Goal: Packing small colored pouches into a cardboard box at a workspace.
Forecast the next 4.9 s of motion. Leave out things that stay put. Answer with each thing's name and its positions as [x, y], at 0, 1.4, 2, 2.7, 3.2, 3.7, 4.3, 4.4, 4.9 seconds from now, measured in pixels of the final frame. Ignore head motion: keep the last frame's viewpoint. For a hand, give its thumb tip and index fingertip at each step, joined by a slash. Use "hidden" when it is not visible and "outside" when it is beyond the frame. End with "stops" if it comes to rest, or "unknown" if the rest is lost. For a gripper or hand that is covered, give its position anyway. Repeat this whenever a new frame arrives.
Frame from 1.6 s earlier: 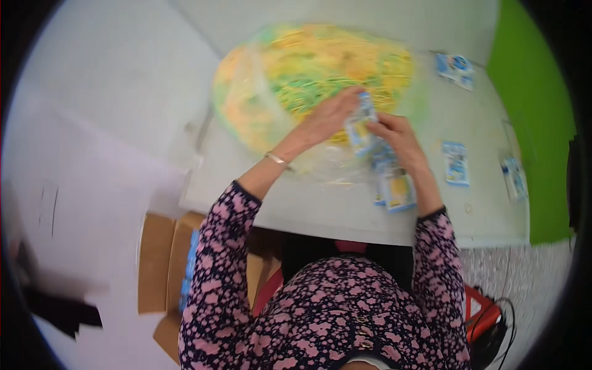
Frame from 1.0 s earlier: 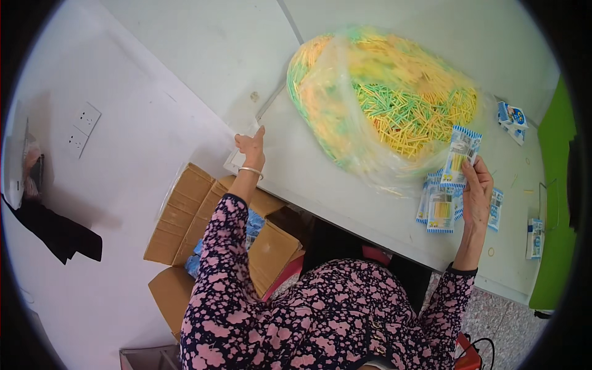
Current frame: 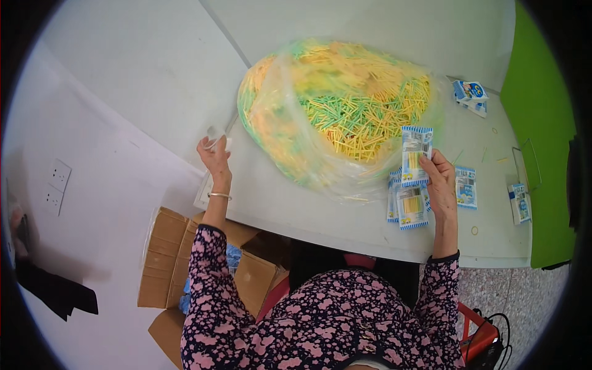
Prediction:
clear plastic cup: [216, 140] [422, 302] [421, 323] outside [360, 329] [224, 149] hidden hidden hidden
blue and white pouch: [416, 155] [415, 153] [423, 153] [423, 150] [429, 150] [431, 151] [415, 157] [407, 156] [411, 166]
left hand: [225, 138]/[209, 138] [374, 359]/[351, 349] [464, 332]/[452, 351] [248, 338]/[194, 328] [118, 312]/[87, 291] [254, 172]/[208, 115] [215, 153]/[189, 152] [218, 145]/[194, 140] [401, 159]/[400, 153]
right hand: [422, 157]/[417, 153] [430, 158]/[424, 154] [428, 156]/[423, 153] [429, 154]/[424, 150] [434, 155]/[429, 149] [441, 155]/[436, 147] [424, 163]/[418, 155] [417, 162]/[410, 155] [414, 177]/[409, 166]

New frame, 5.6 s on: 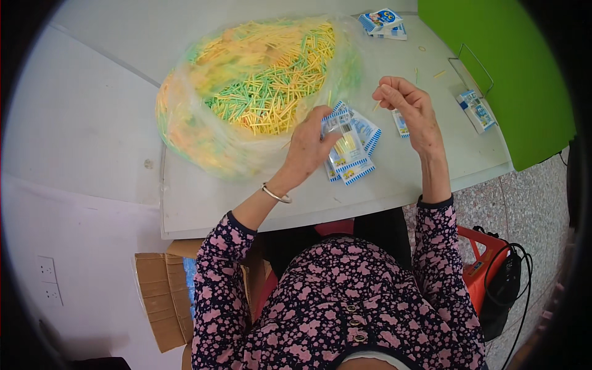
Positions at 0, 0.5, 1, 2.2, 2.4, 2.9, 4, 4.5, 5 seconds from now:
blue and white pouch: [344, 142] [336, 150] stops
blue and white pouch: [401, 120] [401, 120] [409, 114] [311, 159] [307, 164] [328, 125] [311, 94] [256, 63] [242, 77]
bunch of yellow sticks: hidden hidden hidden hidden hidden hidden [261, 95] [268, 101] [269, 114]
left hand: [339, 133]/[332, 117] [489, 260]/[506, 256] [414, 346]/[478, 279] [296, 153]/[292, 148] [293, 157]/[291, 152] [287, 129]/[260, 125] [264, 109]/[258, 112] [269, 102]/[274, 103] [272, 102]/[277, 102]
right hand: [386, 91]/[380, 85] [414, 108]/[431, 109] [417, 109]/[425, 109] [317, 156]/[320, 151] [315, 161]/[322, 160] [346, 121]/[359, 133] [326, 89]/[326, 99] [260, 61]/[257, 63] [249, 71]/[248, 74]

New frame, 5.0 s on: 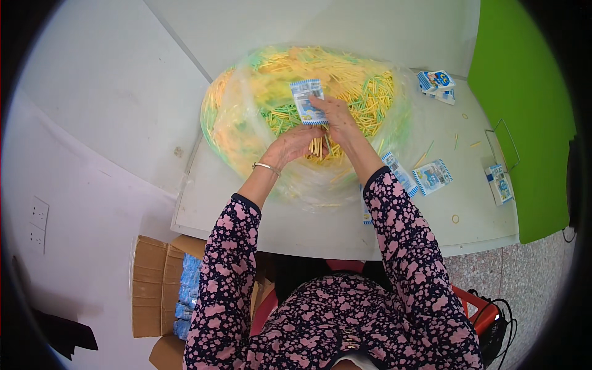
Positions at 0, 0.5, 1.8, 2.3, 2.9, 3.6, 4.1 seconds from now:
blue and white pouch: [309, 102] [347, 134] [326, 131] [335, 127] [373, 149] [388, 197] [387, 200]
blue and white pouch: [432, 177] [432, 177] [432, 177] [432, 177] [432, 177] [425, 175] [428, 157]
bunch of yellow sticks: [317, 143] [299, 111] [309, 114] [333, 133] [373, 153] [387, 200] [387, 201]
left hand: [324, 133]/[327, 134] [308, 106]/[312, 112] [306, 102]/[308, 102] [332, 117]/[332, 102] [373, 142]/[372, 118] [382, 187]/[384, 164] [405, 171]/[400, 149]
right hand: [311, 97]/[308, 98] [349, 129]/[347, 135] [331, 126]/[326, 129] [339, 124]/[332, 123] [366, 162]/[362, 159] [436, 166]/[445, 163] [435, 160]/[437, 153]

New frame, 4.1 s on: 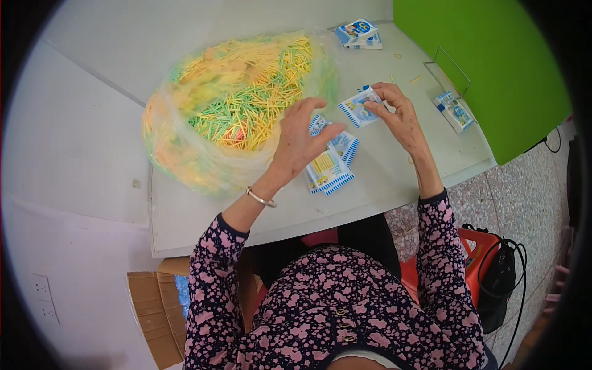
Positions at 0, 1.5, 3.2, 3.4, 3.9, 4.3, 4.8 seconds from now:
blue and white pouch: [363, 106] [312, 141] [293, 92] [268, 86] [268, 89] [256, 86] [275, 99]
bunch of yellow, green and pink sticks: hidden hidden [221, 103] [231, 105] [238, 109] [227, 103] [225, 103]
left hand: [336, 128]/[325, 109] [294, 132]/[290, 128] [222, 100]/[225, 104] [225, 94]/[231, 94] [246, 101]/[244, 100] [235, 97]/[235, 99] [231, 97]/[236, 99]
right hand: [369, 107]/[370, 99] [315, 136]/[319, 134] [291, 96]/[287, 103] [263, 96]/[259, 100] [262, 98]/[256, 96] [256, 94]/[251, 95] [280, 98]/[276, 100]

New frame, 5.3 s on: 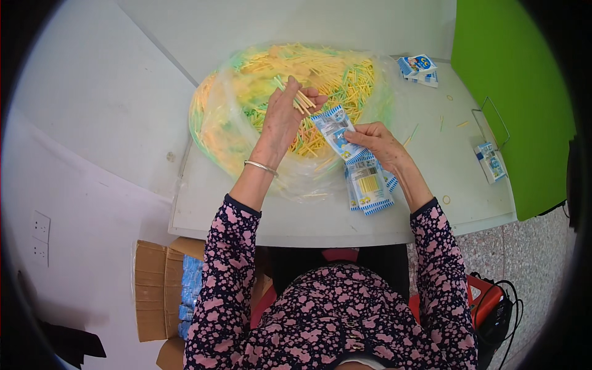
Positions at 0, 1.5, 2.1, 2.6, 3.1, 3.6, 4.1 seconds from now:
blue and white pouch: [339, 133] [345, 153] [346, 148] [352, 124] [357, 124] [345, 138] [342, 138]
bunch of yellow, green and pink sticks: [296, 96] [319, 116] [326, 120] [352, 129] [356, 130] [344, 142] [341, 142]
few yellow and green sticks: hidden hidden hidden hidden hidden [310, 87] [318, 104]
left hand: [294, 79]/[304, 89] [319, 97]/[339, 115] [328, 114]/[339, 118] [307, 151]/[310, 141] [306, 137]/[306, 134] [318, 93]/[310, 74] [326, 104]/[331, 111]
right hand: [346, 135]/[342, 140] [355, 156]/[349, 161] [351, 148]/[344, 153] [362, 126]/[355, 131] [366, 124]/[361, 133] [353, 139]/[349, 148] [351, 138]/[343, 142]

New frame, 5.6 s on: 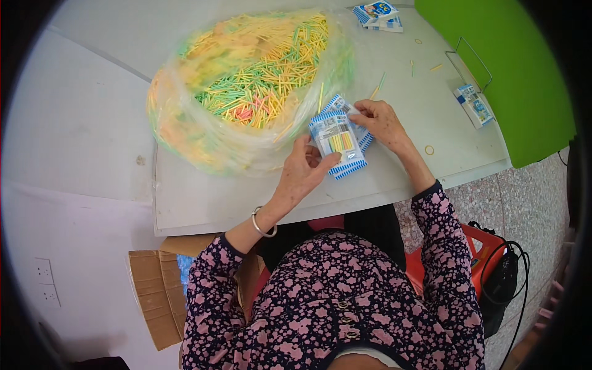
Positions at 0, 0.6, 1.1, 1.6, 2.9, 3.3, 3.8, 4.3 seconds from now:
blue and white pouch: [359, 129] [365, 97] [327, 100] [300, 140] [313, 93] [291, 70] [279, 61] [286, 44]
blue and white pouch: hidden [343, 99] [297, 158] [294, 178] stops
bunch of mixed colored sticks: hidden hidden hidden hidden hidden [215, 74] [245, 79] [242, 72]
left hand: [335, 156]/[312, 139] [325, 139]/[297, 105] [288, 150]/[280, 136] [286, 126]/[285, 125] [231, 101]/[228, 96] [221, 75]/[227, 80] [255, 70]/[262, 72] [247, 71]/[257, 76]
right hand: [352, 115]/[360, 117] [378, 89]/[371, 91] [341, 94]/[338, 95] [307, 127]/[308, 128] [326, 89]/[328, 99] [298, 72]/[298, 80] [279, 67]/[272, 67] [296, 44]/[294, 46]

